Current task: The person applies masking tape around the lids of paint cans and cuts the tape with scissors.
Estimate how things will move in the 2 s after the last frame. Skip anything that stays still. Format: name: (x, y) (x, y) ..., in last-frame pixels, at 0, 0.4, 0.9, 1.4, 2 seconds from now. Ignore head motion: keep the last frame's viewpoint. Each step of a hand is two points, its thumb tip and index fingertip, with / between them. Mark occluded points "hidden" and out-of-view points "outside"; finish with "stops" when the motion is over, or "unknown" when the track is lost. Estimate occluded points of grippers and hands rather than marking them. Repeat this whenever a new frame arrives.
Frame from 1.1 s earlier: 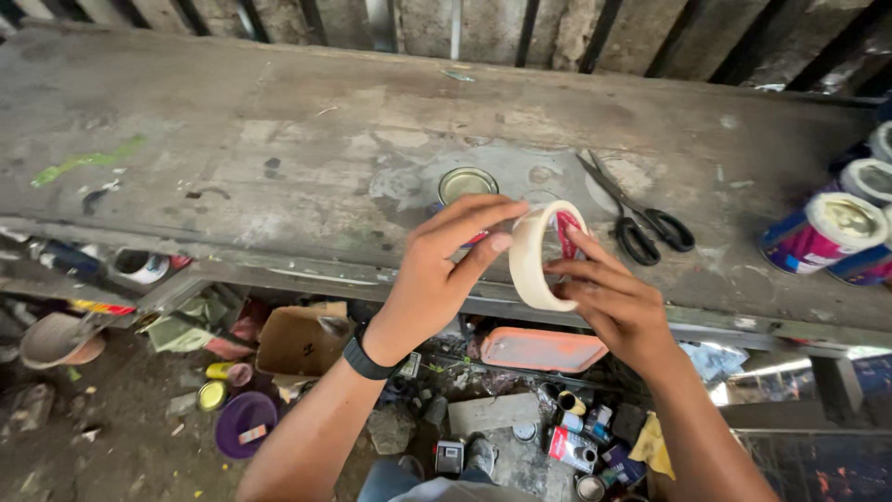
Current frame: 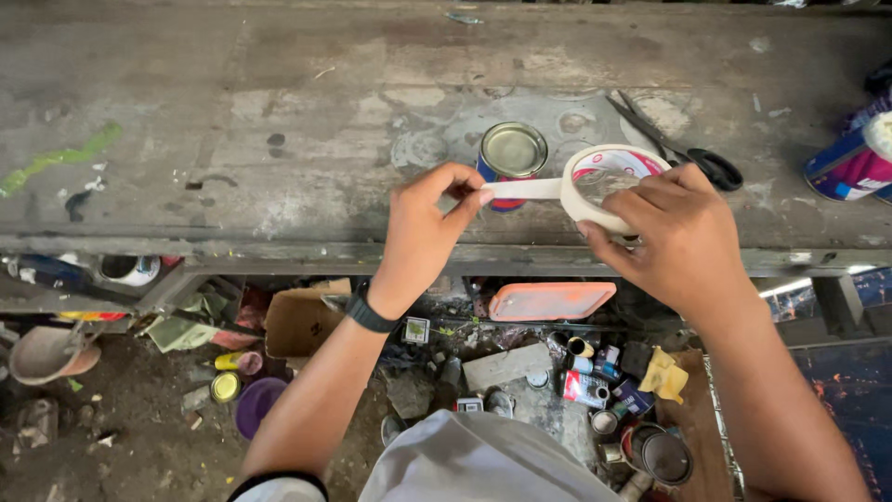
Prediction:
roll of masking tape: (615, 188) (604, 183) (603, 180) (589, 186) (567, 164)
small pink and blue paint can with metal lid: (511, 165) (511, 165) (511, 165) (486, 189) (488, 203)
left hand: (487, 194)/(475, 185) (481, 185)/(470, 175) (486, 228)/(440, 116) (482, 214)/(467, 84) (471, 221)/(485, 118)
right hand: (588, 227)/(612, 208) (574, 218)/(599, 207) (572, 223)/(596, 209) (558, 233)/(589, 223) (535, 197)/(559, 186)

